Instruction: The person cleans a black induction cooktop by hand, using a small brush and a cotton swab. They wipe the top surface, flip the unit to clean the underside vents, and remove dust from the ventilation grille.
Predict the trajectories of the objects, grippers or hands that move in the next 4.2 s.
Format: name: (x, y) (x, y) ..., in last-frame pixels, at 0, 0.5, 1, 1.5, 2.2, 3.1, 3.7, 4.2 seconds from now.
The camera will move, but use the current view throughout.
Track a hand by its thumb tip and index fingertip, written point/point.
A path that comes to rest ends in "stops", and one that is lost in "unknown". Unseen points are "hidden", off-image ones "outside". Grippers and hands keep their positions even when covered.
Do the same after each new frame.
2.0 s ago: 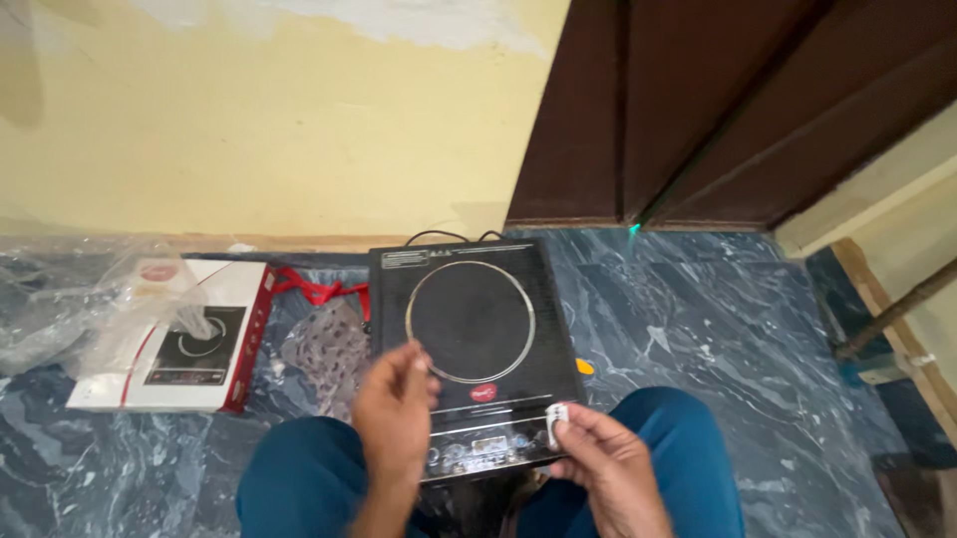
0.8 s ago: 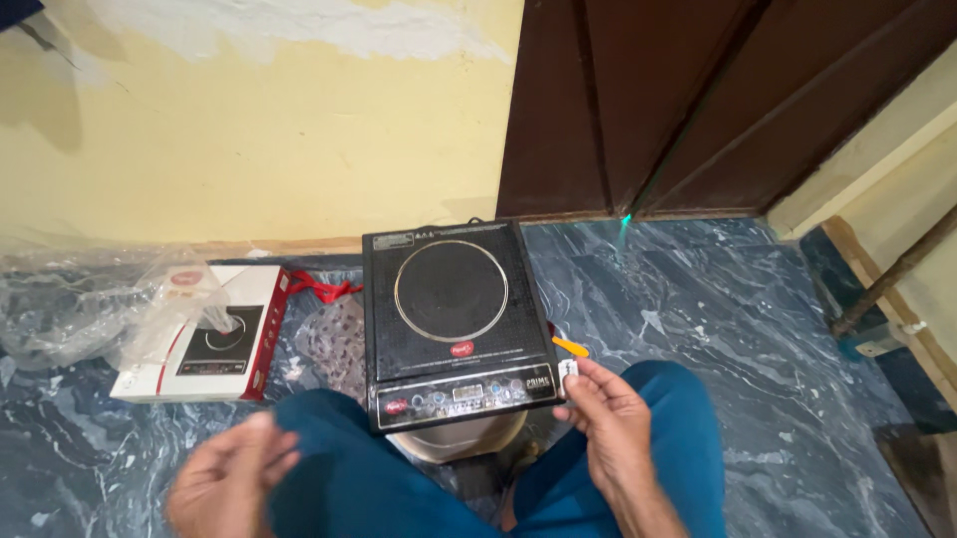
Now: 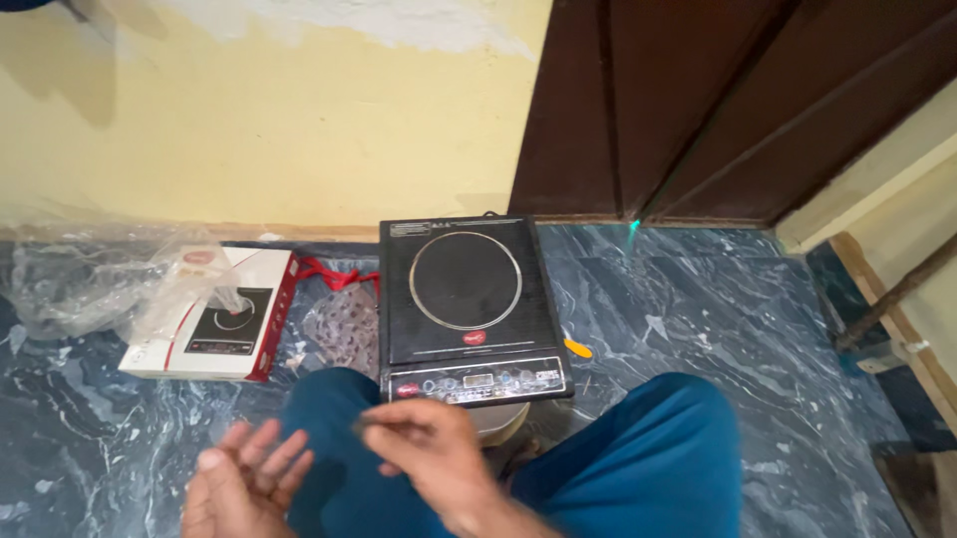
small razor blade: (362, 426) (331, 407) (351, 390) (281, 455) (353, 476) (444, 461) (504, 465) (599, 402)
left hand: (213, 456)/(241, 433) (313, 452)/(279, 444) (310, 437)/(333, 426) (273, 483)/(258, 470) (352, 491)/(364, 491) (446, 462)/(454, 461) (504, 473)/(508, 470) (603, 409)/(602, 415)
right hand: (375, 431)/(368, 415) (344, 410)/(339, 398) (356, 393)/(351, 382) (291, 458)/(291, 437) (368, 488)/(365, 459) (489, 502)/(486, 505) (531, 496)/(527, 485) (633, 435)/(632, 428)

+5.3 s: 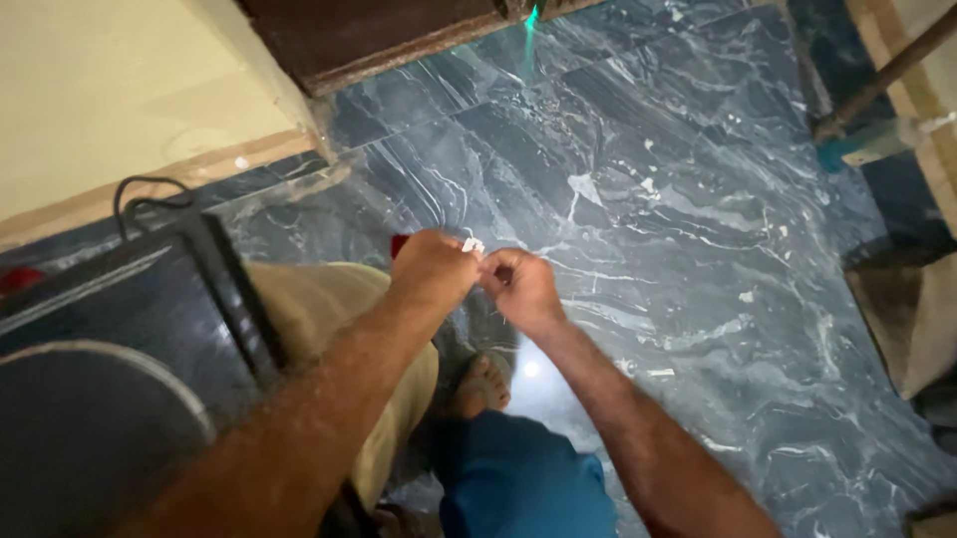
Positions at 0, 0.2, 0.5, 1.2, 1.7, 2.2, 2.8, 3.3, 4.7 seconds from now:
yellow brush with red bristles: (401, 247) (401, 247) (409, 248) (450, 263) (540, 281) outside outside outside outside
small razor blade: (473, 247) (476, 242) (464, 241) (432, 239) (404, 237) (114, 529) outside outside hidden
left hand: (481, 255)/(465, 275) (480, 252)/(464, 266) (478, 240)/(463, 249) (431, 239)/(419, 245) (409, 237)/(415, 243) outside/(169, 494) outside outside outside
right hand: (478, 276)/(482, 271) (478, 272)/(477, 262) (472, 269)/(472, 267) (489, 287)/(481, 272) (555, 388)/(547, 348) outside outside outside/(402, 483) outside

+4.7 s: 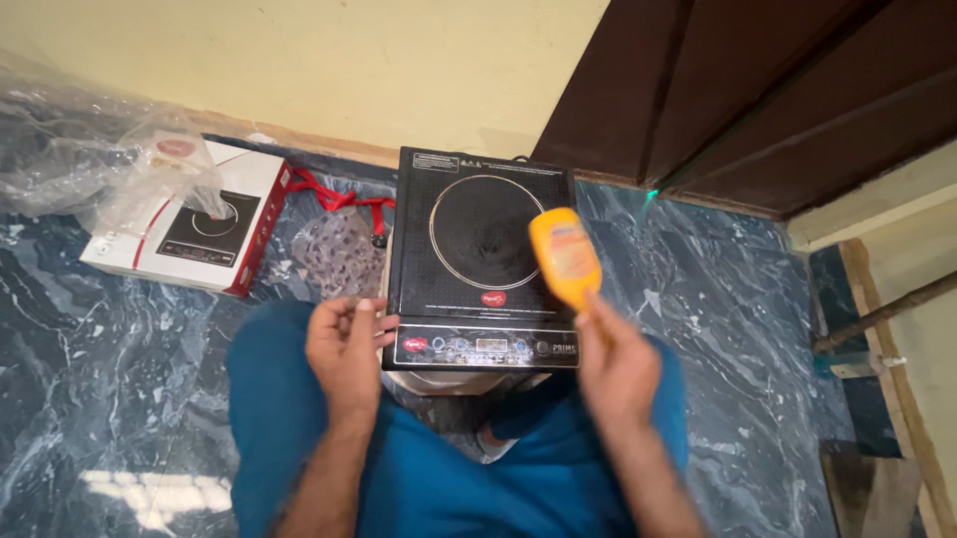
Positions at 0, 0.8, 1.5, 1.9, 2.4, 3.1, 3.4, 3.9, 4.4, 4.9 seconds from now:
yellow brush with red bristles: (570, 269) (496, 360) (465, 375) (610, 301) (597, 282) (544, 303) (398, 394) (394, 359) (427, 266) (500, 197)
left hand: (365, 303)/(365, 300) (380, 305)/(376, 304) (381, 281)/(378, 281) (379, 285)/(374, 276) (379, 287)/(377, 284) (368, 289)/(368, 283) (307, 315)/(303, 303) (310, 323)/(302, 316) (361, 310)/(357, 300) (370, 303)/(366, 296)
right hand: (583, 316)/(595, 291) (521, 427)/(536, 384) (513, 428)/(518, 386) (610, 355)/(629, 329) (595, 333)/(617, 309) (551, 349)/(567, 315) (450, 430)/(443, 387) (443, 392)/(438, 353) (460, 317)/(467, 279) (508, 236)/(522, 210)

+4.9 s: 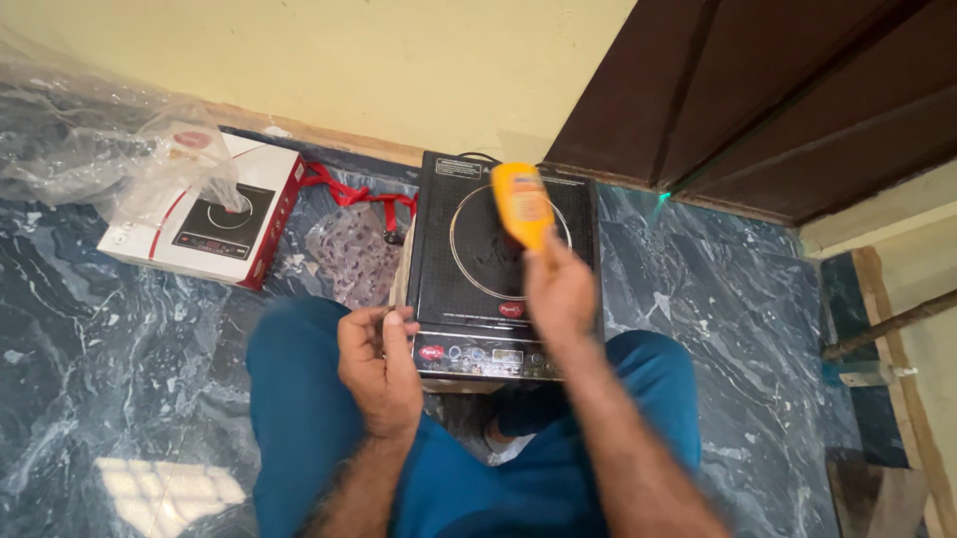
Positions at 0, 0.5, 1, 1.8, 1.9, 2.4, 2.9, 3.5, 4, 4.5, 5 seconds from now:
yellow brush with red bristles: (525, 212) (531, 217) (593, 294) (587, 344) (585, 343) (580, 344) (587, 340) (508, 376) (446, 388) (556, 384) (512, 333)
small razor blade: hidden hidden hidden (509, 349) (521, 365) (535, 368) (522, 375) (367, 293) (363, 296) (405, 294) (424, 293)
left hand: (393, 318)/(389, 311) (406, 315)/(405, 311) (425, 321)/(426, 316) (512, 353)/(516, 358) (526, 370)/(526, 374) (534, 374)/(533, 376) (522, 376)/(512, 376) (370, 302)/(358, 306) (365, 305)/(354, 306) (409, 302)/(399, 303) (425, 304)/(416, 303)
right hand: (531, 252)/(546, 226) (543, 264)/(535, 254) (593, 350)/(569, 323) (592, 392)/(559, 373) (587, 391)/(560, 380) (578, 388)/(558, 390) (587, 384)/(568, 378) (533, 428)/(538, 392) (494, 427)/(493, 389) (573, 436)/(584, 413) (544, 386)/(552, 352)

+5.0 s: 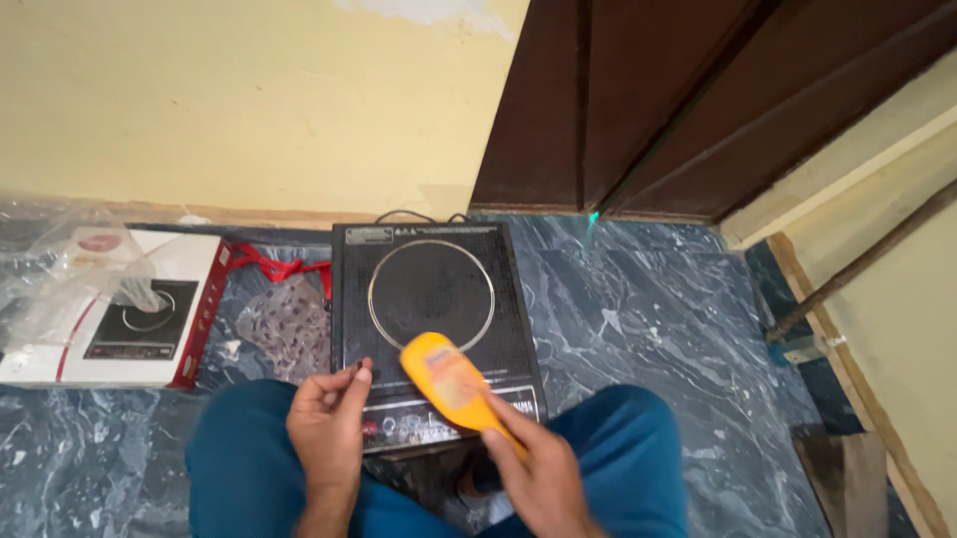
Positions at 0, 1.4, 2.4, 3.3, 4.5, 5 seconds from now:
yellow brush with red bristles: (455, 387) (519, 229) (391, 179) (500, 290) (465, 418) (394, 452)
small razor blade: (359, 366) (379, 380) (385, 378) (373, 380) (317, 383) (294, 403)
left hand: (362, 376)/(352, 378) (389, 387)/(380, 392) (394, 383)/(386, 390) (381, 389)/(368, 395) (324, 386)/(309, 396) (303, 409)/(288, 425)
right hand: (495, 434)/(498, 397) (525, 257)/(536, 239) (409, 206)/(410, 190) (523, 323)/(531, 303) (510, 466)/(504, 429) (450, 490)/(435, 455)

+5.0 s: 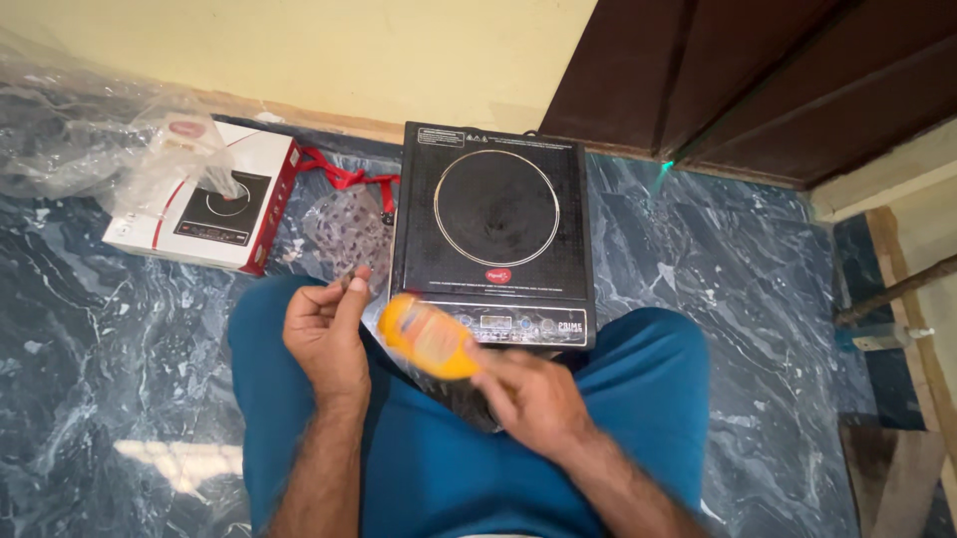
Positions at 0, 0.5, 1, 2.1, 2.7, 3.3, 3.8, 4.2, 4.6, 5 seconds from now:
yellow brush with red bristles: (435, 341) (449, 371) (582, 343) hidden hidden outside (673, 257) (635, 264) (652, 272) (656, 260)
small razor blade: (350, 276) (358, 277) (374, 283) (475, 322) (470, 320) (511, 352) (445, 276) (424, 288) (418, 283) (418, 274)
left hand: (357, 285)/(343, 295) (367, 285)/(352, 294) (379, 288)/(366, 295) (478, 330)/(469, 331) (473, 326)/(465, 326) (517, 367)/(501, 368) (451, 291)/(440, 291) (429, 294)/(416, 292) (424, 291)/(413, 289) (420, 283)/(413, 282)
right hand: (483, 384)/(473, 350) (499, 417)/(496, 373) (611, 401)/(620, 361) unknown

